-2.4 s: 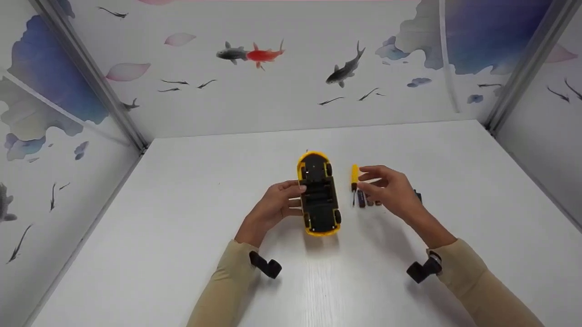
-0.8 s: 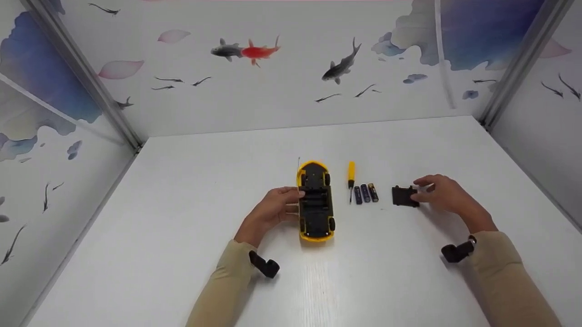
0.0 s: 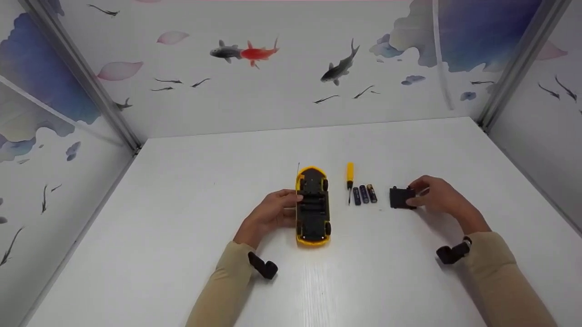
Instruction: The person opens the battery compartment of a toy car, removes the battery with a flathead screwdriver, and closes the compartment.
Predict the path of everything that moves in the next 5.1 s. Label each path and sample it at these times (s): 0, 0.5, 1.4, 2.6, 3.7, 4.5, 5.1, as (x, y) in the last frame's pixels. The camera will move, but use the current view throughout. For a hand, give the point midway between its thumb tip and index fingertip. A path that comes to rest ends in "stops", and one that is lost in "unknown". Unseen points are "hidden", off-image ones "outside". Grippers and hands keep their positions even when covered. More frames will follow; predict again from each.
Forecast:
black battery cover: (403, 198) (400, 196) (373, 184) (317, 187) (310, 202) stops
right hand: (410, 196) (411, 191) (386, 176) (330, 180) (323, 196) stops

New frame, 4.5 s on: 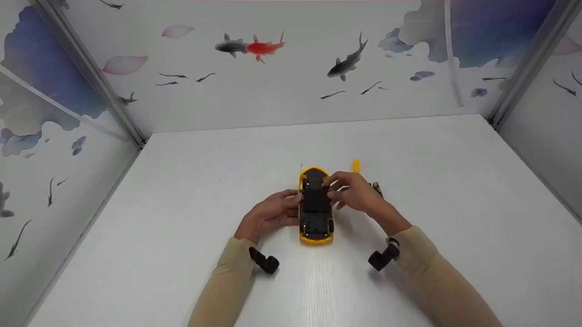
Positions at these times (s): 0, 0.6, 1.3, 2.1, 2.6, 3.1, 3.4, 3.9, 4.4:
yellow toy car: (316, 205) (316, 205) (316, 205) (316, 205) (316, 206) (315, 205) (314, 205) (311, 201) (305, 193)
black battery cover: (316, 201) (315, 201) (316, 201) (316, 203) (315, 204) (315, 204) (313, 204) (311, 199) (305, 191)

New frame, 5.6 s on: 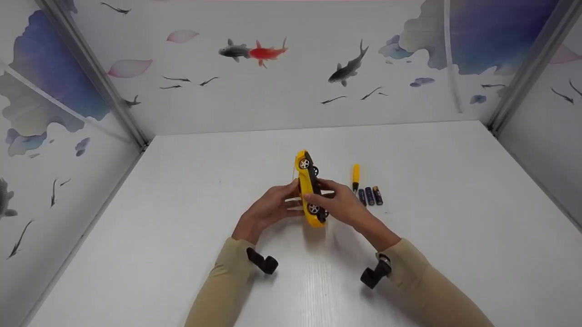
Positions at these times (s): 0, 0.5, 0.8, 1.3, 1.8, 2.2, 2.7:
yellow toy car: (310, 189) (309, 187) (308, 184) (309, 183) (308, 184) (303, 185) (293, 189)
left hand: (310, 185) (300, 179) (297, 177) (306, 183) (305, 187) (296, 188) (287, 191)
right hand: (313, 188) (315, 186) (316, 186) (322, 181) (324, 181) (320, 181) (308, 190)

